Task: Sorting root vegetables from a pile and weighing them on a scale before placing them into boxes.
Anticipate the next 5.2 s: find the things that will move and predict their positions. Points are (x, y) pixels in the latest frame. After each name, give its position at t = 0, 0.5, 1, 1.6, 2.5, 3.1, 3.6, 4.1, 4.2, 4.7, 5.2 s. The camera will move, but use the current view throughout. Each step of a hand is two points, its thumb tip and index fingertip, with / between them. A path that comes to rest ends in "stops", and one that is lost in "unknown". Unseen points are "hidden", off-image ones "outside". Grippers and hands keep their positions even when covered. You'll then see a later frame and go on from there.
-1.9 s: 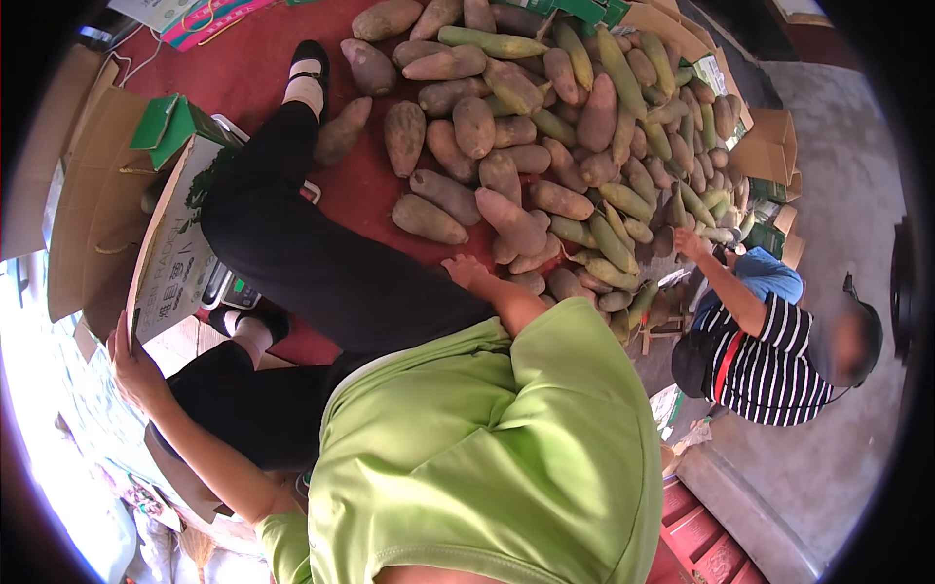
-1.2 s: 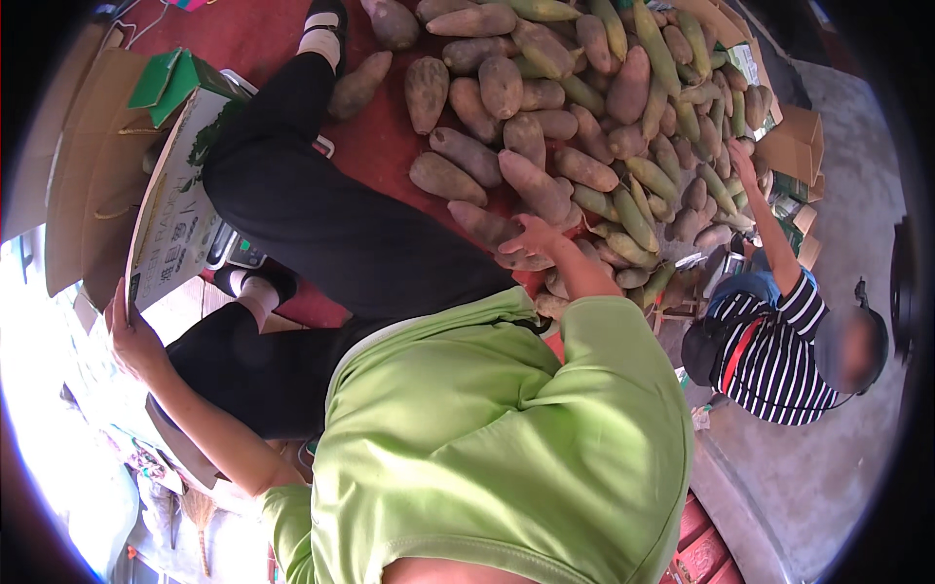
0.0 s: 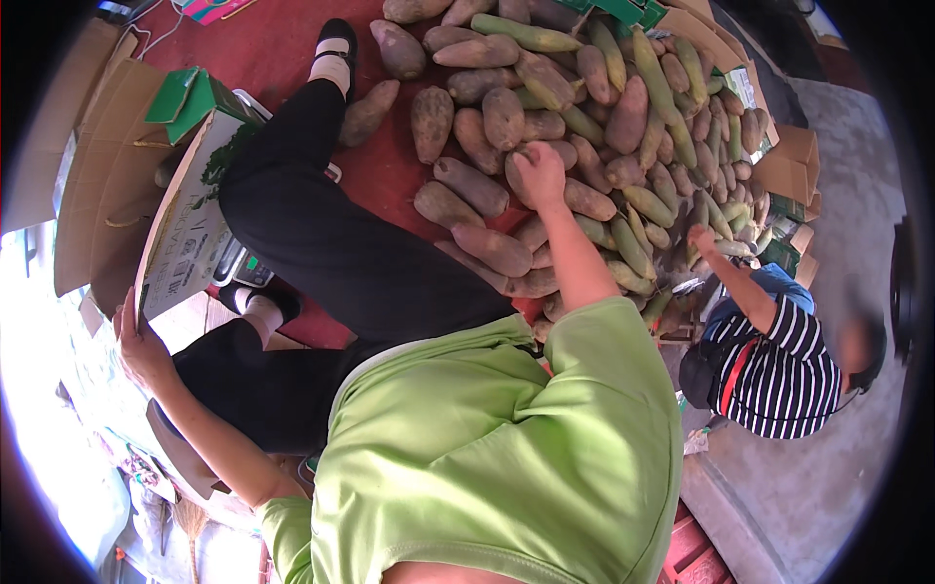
plump brown radish: (503, 118) (503, 114) (457, 165) (471, 159) stops
short green radish: hidden hidden hidden hidden (594, 333) (588, 285) (571, 204) (112, 166) (126, 207) hidden hidden
left hand: (136, 317)/(129, 290) (137, 317)/(130, 288) (135, 312)/(129, 288) (130, 306)/(124, 286) (124, 302)/(117, 285) (135, 307)/(128, 282) (144, 316)/(140, 283) (140, 324)/(135, 289) (140, 316)/(135, 284) (139, 313)/(133, 284) (139, 326)/(130, 297)
right hand: (513, 159)/(528, 147) (491, 130)/(529, 111) (474, 204)/(488, 168) (567, 292)/(569, 287) (597, 328)/(614, 317) (587, 324)/(589, 314) (589, 215)/(588, 181) (149, 138)/(139, 89) (163, 156)/(153, 115) (516, 143)/(518, 133) (546, 120)/(577, 106)

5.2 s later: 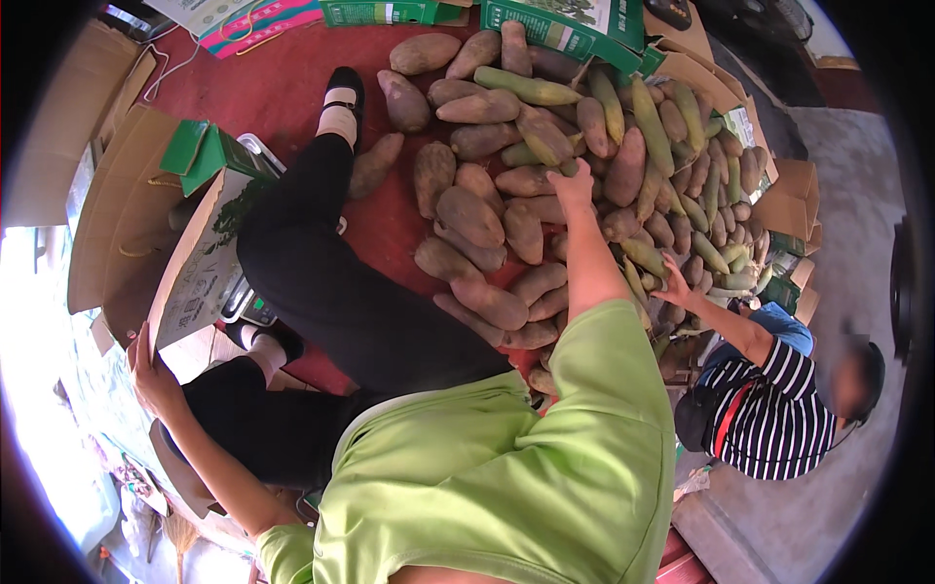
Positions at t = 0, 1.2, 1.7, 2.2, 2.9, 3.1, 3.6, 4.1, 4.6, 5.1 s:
thick green-brown radish: (544, 137) (526, 159) (326, 105) (165, 263) stops
slim brown radish: (593, 126) (593, 126) (593, 126) (593, 126) (593, 126) (597, 128) (594, 124) (592, 143) (491, 104) (106, 187)
right hand: (549, 175)/(579, 160) (526, 166)/(528, 173) (341, 140)/(337, 90) (150, 230)/(147, 211) (568, 153)/(590, 142) (591, 160)/(621, 152) (590, 144)/(608, 142) (598, 148)/(598, 156) (532, 127)/(529, 123) (130, 170)/(140, 133)

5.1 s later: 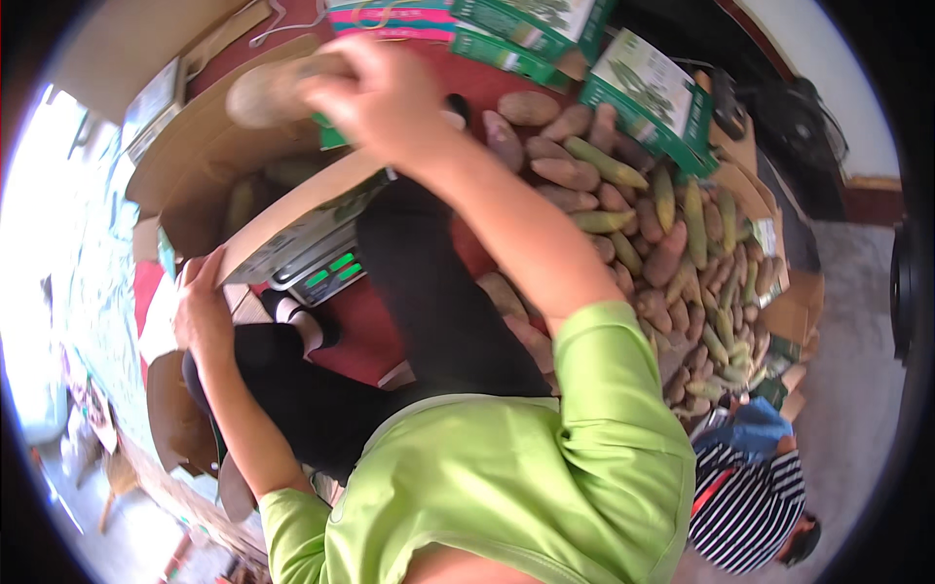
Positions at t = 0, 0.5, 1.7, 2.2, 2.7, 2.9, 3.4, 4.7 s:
tapered green radish: (663, 199) (663, 199) (650, 193) (653, 193) (647, 220) (644, 234) (585, 156) hidden
left hand: (209, 279)/(218, 250) (206, 282)/(214, 248) (194, 295)/(199, 257) (193, 301)/(197, 259) (201, 289)/(207, 251) (205, 286)/(211, 250) (216, 283)/(219, 250) (201, 271)/(205, 245)
right hand: (315, 92)/(330, 65) (529, 142)/(530, 137) (642, 202)/(645, 210) (637, 203)/(639, 213) (647, 236)/(641, 244) (652, 253)/(644, 261) (631, 199)/(616, 200) (575, 237)/(575, 234)

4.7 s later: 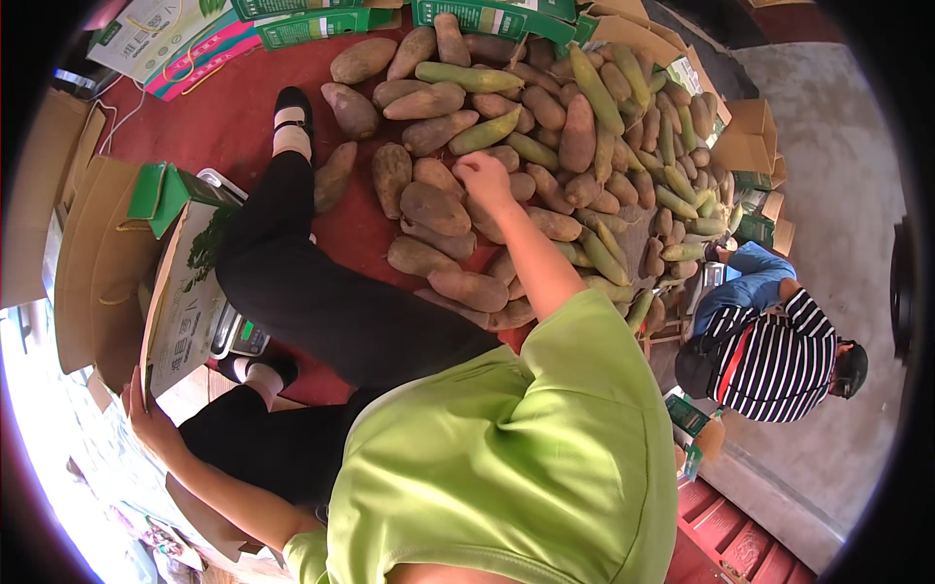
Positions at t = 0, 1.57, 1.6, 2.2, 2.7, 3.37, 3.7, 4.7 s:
curved green radish: (485, 133) (468, 144) (468, 144) (467, 123) (108, 213) (107, 303) hidden hidden
right hand: (462, 164)/(462, 161) (477, 139)/(484, 124) (476, 141)/(482, 126) (506, 115)/(507, 105) (119, 171)/(109, 134) (96, 279)/(75, 270) (118, 301)/(81, 299) (239, 171)/(228, 157)

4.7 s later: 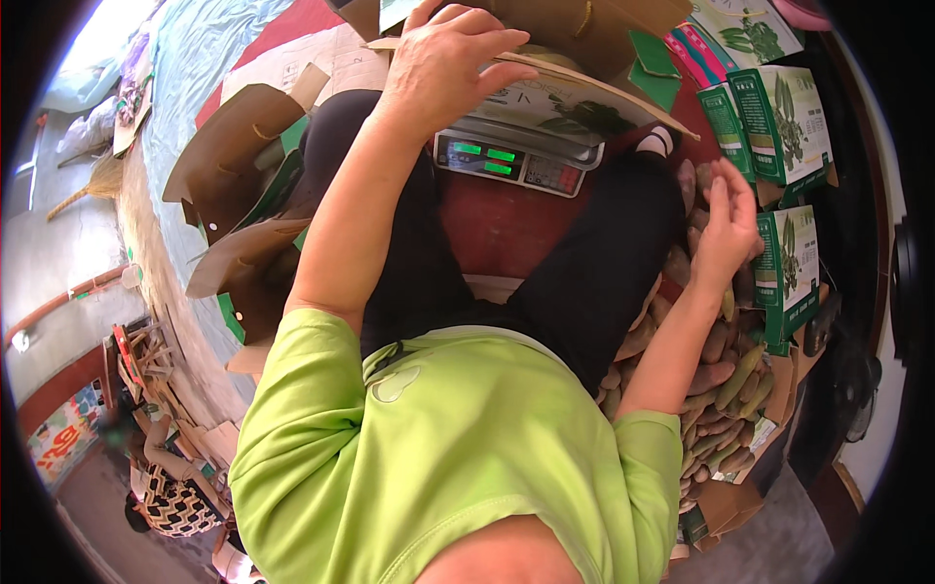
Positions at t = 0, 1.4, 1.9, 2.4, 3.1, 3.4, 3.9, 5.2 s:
small open green-and-white carton: (245, 161) (245, 161) (245, 161) (245, 161) (246, 166) (251, 156) (252, 206) (285, 292)
small open green-and-white carton: (251, 285) (253, 267) (277, 353) (278, 368) hidden hidden hidden (255, 399)
left hand: (530, 73)/(528, 40) (359, 247)/(366, 224) (357, 338)/(361, 314) (359, 419)/(362, 409) (338, 141)/(340, 128) (332, 134)/(326, 124) (344, 203)/(354, 182) (375, 399)/(378, 372)
right hand: (716, 180)/(719, 164) (597, 135)/(595, 123) (585, 133)/(581, 123) (578, 134)/(572, 120) (576, 137)/(574, 125) (561, 134)/(562, 126) (549, 130)/(548, 123) (555, 143)/(553, 129)

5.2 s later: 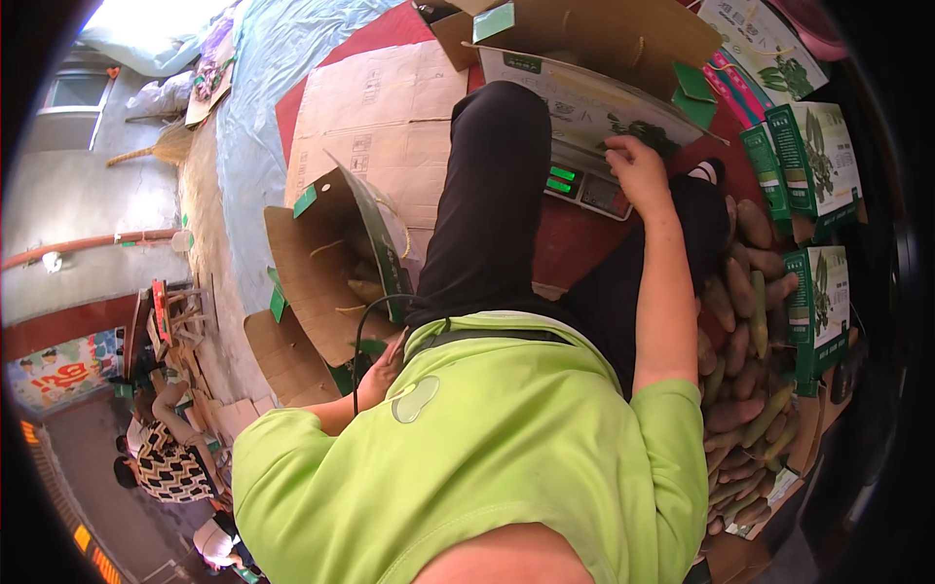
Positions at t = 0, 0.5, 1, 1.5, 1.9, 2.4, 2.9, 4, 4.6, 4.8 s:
large open green-and-white cardboard box: (592, 73) (592, 73) (592, 73) (592, 73) (592, 73) (592, 73) (589, 66) (347, 140) (341, 182) (346, 169)
small open green-and-white carton: (343, 266) (347, 272) (357, 240) (359, 242) (354, 259) (340, 245) stops
left hand: (410, 385)/(419, 359) (389, 224)/(394, 216) (310, 262)/(303, 252) (352, 223)/(335, 225) (341, 230)/(329, 232) (433, 50)/(443, 52) (459, 32)/(471, 37) (264, 134)/(275, 131) (252, 156)/(256, 149) (243, 150)/(245, 141)
right hand: (609, 154)/(608, 142) (606, 153)/(606, 143) (624, 156)/(625, 150) (603, 150)/(605, 142) (621, 135)/(620, 128) (749, 108)/(744, 102) (690, 97)/(689, 100) (408, 73)/(422, 87) (393, 170)/(403, 167) (385, 156)/(389, 152)

